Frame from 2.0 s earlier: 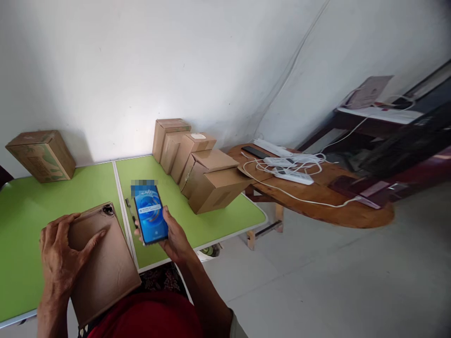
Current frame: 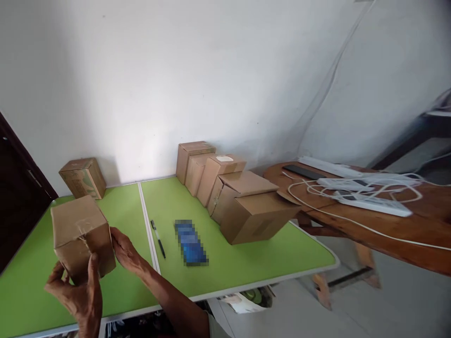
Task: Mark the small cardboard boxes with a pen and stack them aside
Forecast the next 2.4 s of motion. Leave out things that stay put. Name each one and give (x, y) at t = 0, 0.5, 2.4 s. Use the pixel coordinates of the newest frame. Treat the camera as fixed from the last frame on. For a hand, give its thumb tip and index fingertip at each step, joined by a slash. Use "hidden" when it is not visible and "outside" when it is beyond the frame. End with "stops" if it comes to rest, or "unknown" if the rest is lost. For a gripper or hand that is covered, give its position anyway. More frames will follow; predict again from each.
cardboard box with round hole, flap and white label: (259, 217) (259, 217) (247, 206)
right hand: (109, 234)/(100, 229) (116, 231)/(118, 240) (303, 212)/(269, 208)

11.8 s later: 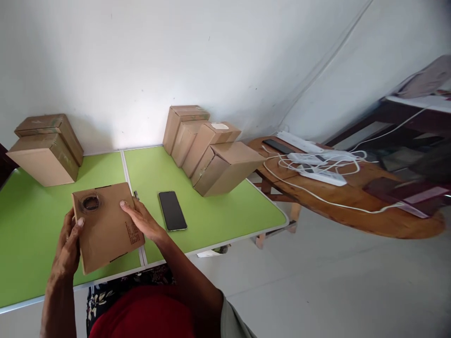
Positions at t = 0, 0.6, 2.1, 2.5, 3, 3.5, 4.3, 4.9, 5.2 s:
black and clear pen: (137, 196) (137, 196) (137, 196) (137, 196) (142, 202) (124, 198) (114, 201) (120, 208) (135, 204)
cardboard box with round hole, flap and white label: (108, 225) (92, 236) (118, 220) (104, 229) (106, 210) (119, 212) (123, 216) stops
left hand: (85, 217)/(83, 209) (75, 223)/(77, 224) (103, 205)/(96, 201) (93, 216)/(84, 208) (92, 211)/(90, 208) (105, 211)/(103, 202) (108, 217)/(104, 199) stops

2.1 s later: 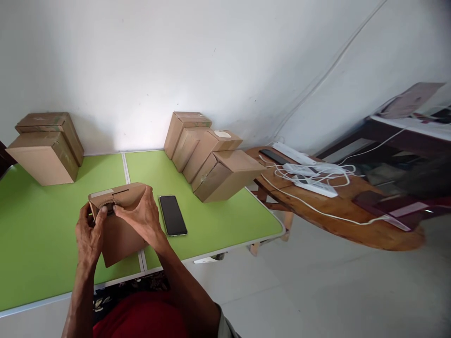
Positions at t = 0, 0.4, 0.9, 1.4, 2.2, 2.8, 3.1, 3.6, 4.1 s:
black and clear pen: (153, 199) (153, 199) (146, 204) (144, 200) (124, 203) (128, 210) (142, 207) (129, 204) (155, 197)
cardboard box with round hole, flap and white label: (120, 223) (105, 231) (107, 211) (121, 214) (124, 218) (124, 216) (124, 216) (123, 215) (112, 216)
left hand: (106, 206)/(98, 202) (94, 217)/(84, 208) (93, 211)/(90, 208) (107, 212)/(104, 203) (110, 218)/(105, 200) (109, 219)/(105, 199) (110, 218)/(105, 199) (111, 218)/(106, 201) (97, 215)/(96, 208)
right hand: (114, 207)/(136, 190) (112, 210)/(122, 194) (146, 209)/(144, 208) (145, 199)/(135, 197) (120, 202)/(117, 201) (119, 206)/(119, 209) (132, 200)/(132, 204) (114, 202)/(113, 201) (128, 205)/(132, 211)

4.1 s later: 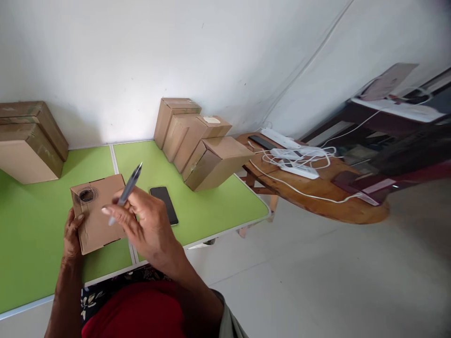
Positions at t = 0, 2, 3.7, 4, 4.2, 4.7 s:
black smartphone: (165, 205) (93, 212) (153, 192) (153, 194) (153, 195) (158, 191)
black and clear pen: (125, 193) (137, 222) stops
cardboard box with round hole, flap and white label: (99, 213) hidden (107, 208) (108, 211) (105, 212) (107, 219)
right hand: (106, 203)/(112, 208) (86, 233)/(91, 215) (150, 191)/(152, 193) (153, 196)/(157, 194) (155, 197)/(157, 194) (142, 181)/(126, 167)

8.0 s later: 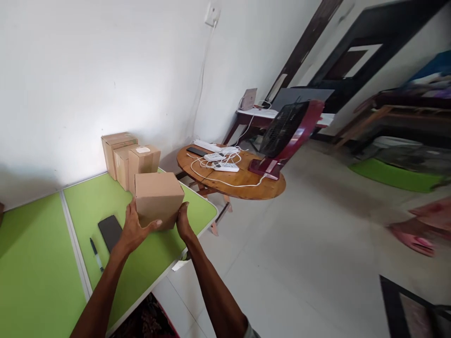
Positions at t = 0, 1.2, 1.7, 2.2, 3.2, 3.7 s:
taped cardboard box with a torn corner: (159, 199) (40, 274) (33, 300) outside outside outside
right hand: (185, 200)/(163, 193) (60, 250)/(74, 227) (49, 266)/(47, 277) (37, 297)/outside (20, 307)/(6, 307) (9, 302)/(4, 300)

